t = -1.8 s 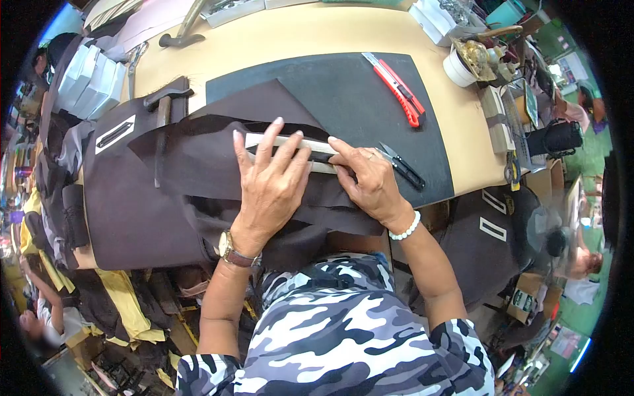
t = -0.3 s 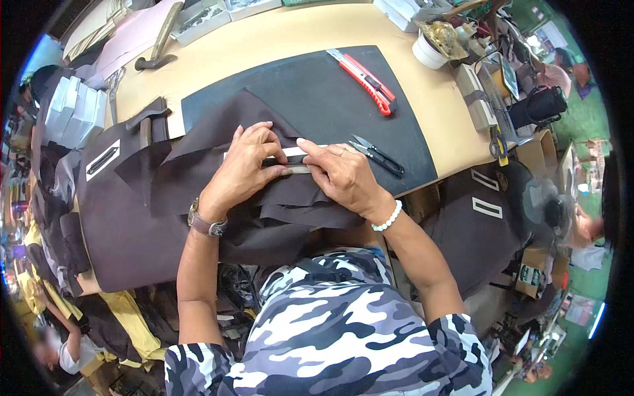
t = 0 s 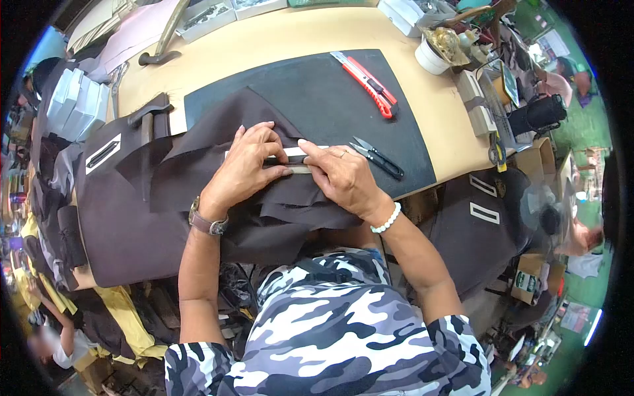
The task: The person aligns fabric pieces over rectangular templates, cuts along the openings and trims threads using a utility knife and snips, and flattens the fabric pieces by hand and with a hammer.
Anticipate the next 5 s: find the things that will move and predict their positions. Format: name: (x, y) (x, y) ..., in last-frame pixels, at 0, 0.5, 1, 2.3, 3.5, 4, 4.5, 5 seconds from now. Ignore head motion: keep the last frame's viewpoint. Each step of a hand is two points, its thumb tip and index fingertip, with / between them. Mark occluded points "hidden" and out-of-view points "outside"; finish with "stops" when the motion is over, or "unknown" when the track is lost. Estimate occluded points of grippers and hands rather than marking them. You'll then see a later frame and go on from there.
dark brown fabric panel with cut pocket slits: (253, 193) (253, 194) (249, 196) (240, 185) (199, 115) (264, 43) (239, 82) (217, 86)
left hand: (284, 174)/(280, 162) (284, 174)/(280, 162) (277, 176)/(278, 165) (233, 184)/(231, 176) (287, 225)/(268, 199) (194, 145)/(193, 132) (255, 174)/(230, 135) (251, 178)/(221, 141)
right hand: (314, 168)/(303, 143) (315, 167)/(303, 143) (321, 173)/(304, 153) (274, 165)/(268, 120) outside outside (255, 74)/(256, 71) (242, 97)/(233, 78)

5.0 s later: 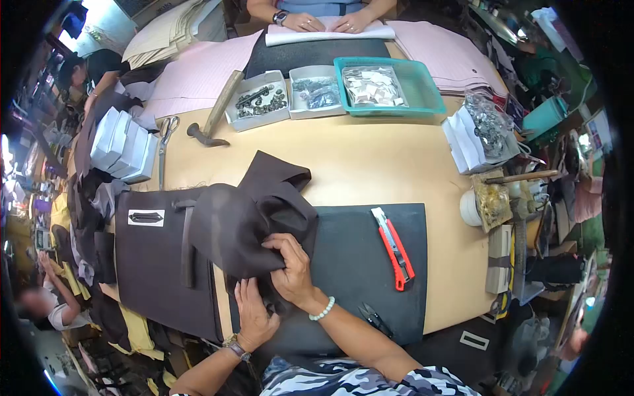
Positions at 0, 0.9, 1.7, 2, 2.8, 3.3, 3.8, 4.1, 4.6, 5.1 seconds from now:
dark brown fabric panel with cut pocket slits: (256, 228) (280, 227) (239, 143) (308, 161) (305, 230) (326, 279) (311, 276) (304, 285) (304, 254) (263, 94)
left hand: (273, 308)/(253, 276) (269, 309)/(253, 278) (120, 241)/(113, 225) (220, 329)/(196, 289) (183, 293)/(187, 275) (256, 354)/(250, 334) (220, 286)/(238, 279) (227, 288)/(235, 288) (197, 190)/(203, 189) (74, 92)/(72, 65)
right hand: (275, 261)/(269, 243) (302, 245)/(301, 247) (380, 123)/(356, 112) (364, 278)/(354, 249) (419, 293)/(408, 279) (399, 242)/(390, 223) (394, 242)/(391, 238) (400, 249)/(398, 245) (394, 206)/(390, 194) outside

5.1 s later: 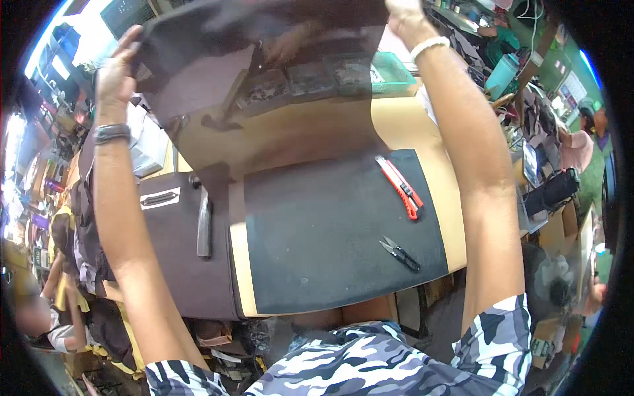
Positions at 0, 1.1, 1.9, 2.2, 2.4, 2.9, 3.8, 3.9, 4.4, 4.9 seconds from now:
dark brown fabric panel with cut pocket slits: (272, 79) (300, 209) stops
black thread snips: (400, 254) (405, 253) (401, 253) (402, 253) (412, 247) stops
left hand: (133, 45)/(132, 27) (307, 268)/(280, 244) (309, 272)/(284, 244) (308, 271)/(284, 244) (309, 270)/(284, 243) (312, 272)/(284, 247) (311, 274)/(286, 249) unknown
right hand: outside (404, 260)/(412, 251) (408, 260)/(409, 251) (410, 259)/(410, 251) (420, 254)/(420, 245) stops

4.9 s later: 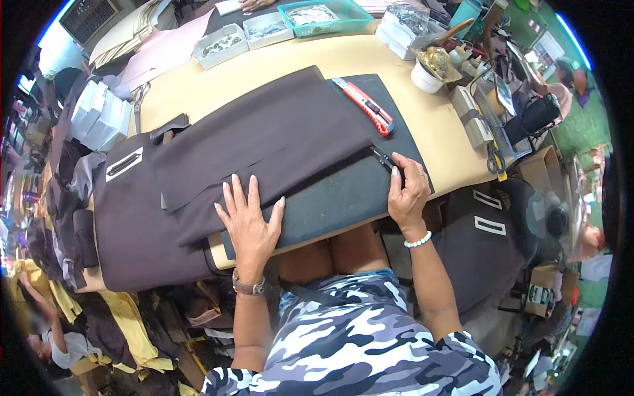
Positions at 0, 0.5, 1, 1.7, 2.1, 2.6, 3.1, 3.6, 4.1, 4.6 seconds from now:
dark brown fabric panel with cut pocket slits: (263, 144) (263, 144) (263, 144) (263, 144) (264, 154) (259, 156) (263, 156) (266, 155) (263, 156) (261, 159)
right hand: (398, 169)/(397, 156) (401, 169)/(398, 156) (402, 164)/(400, 150) (314, 168)/(307, 157) (293, 163)/(278, 146) (296, 136)/(289, 132) (290, 156)/(286, 144) (290, 154)/(284, 142) (296, 157)/(291, 151) (283, 152)/(278, 121)

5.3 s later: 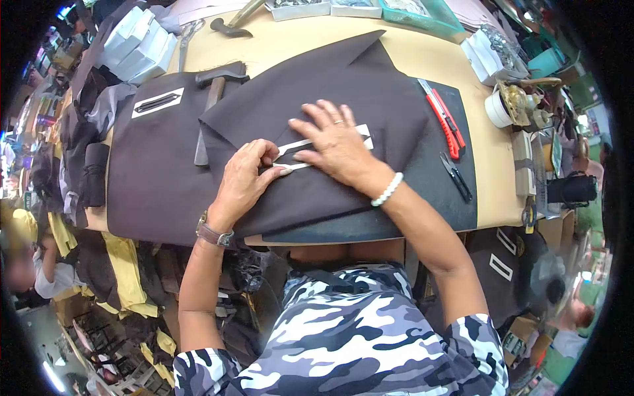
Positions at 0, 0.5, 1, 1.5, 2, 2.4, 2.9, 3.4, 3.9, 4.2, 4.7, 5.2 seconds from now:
dark brown fabric panel with cut pocket slits: (312, 139) (316, 139) (284, 128) (176, 126) (158, 333) (114, 243) (162, 152) (165, 146) (165, 156) (172, 155) stops
hammer with dark handle: (212, 101) (212, 101) (212, 101) (212, 101) (212, 101) (212, 101) (223, 87) (233, 74) (243, 63) (253, 59) (207, 116) (213, 109)
left hand: (282, 170)/(273, 154) (283, 174)/(268, 146) (240, 101)/(222, 78) (88, 165)/(84, 156) (78, 343)/(75, 337) (63, 163)/(65, 155) (124, 101)/(110, 98) (166, 92)/(144, 95) (183, 85)/(154, 93) (183, 86)/(155, 93) (183, 86)/(157, 93) (174, 96)/(162, 87)
right hand: (299, 157)/(295, 121) (287, 163)/(285, 121) (329, 112)/(329, 103) (293, 116)/(306, 85) outside (169, 165)/(162, 145) (212, 75)/(217, 54) (221, 73)/(226, 52) (252, 63)/(235, 43) (279, 19)/outside (227, 77)/(215, 63) (492, 161)/(510, 141)

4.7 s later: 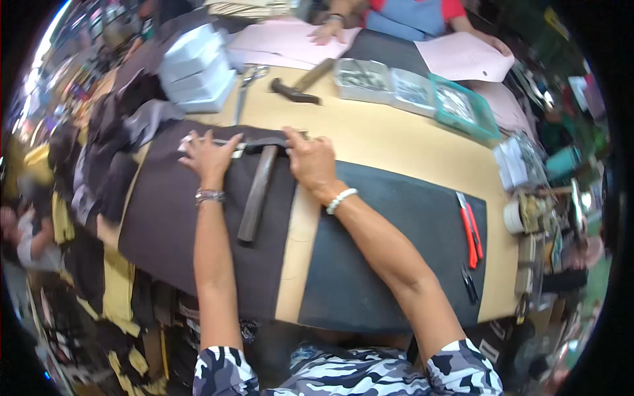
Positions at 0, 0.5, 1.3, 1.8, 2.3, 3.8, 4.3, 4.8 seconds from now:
dark brown fabric panel with uncut white rectangle: (480, 361) (480, 361) (473, 373) outside outside (275, 318) (255, 277) (348, 270)
hammer with dark handle: (260, 183) (273, 177) stops
left hand: (238, 138)/(208, 133) (222, 140)/(211, 125) (459, 265)/(482, 234) outside/(459, 393) (427, 394)/(448, 391) (161, 230)/(152, 215) (197, 89)/(199, 81) (412, 291)/(418, 251)
right hand: (292, 151)/(283, 132) (507, 289)/(523, 276) (491, 359)/(495, 354) outside unknown

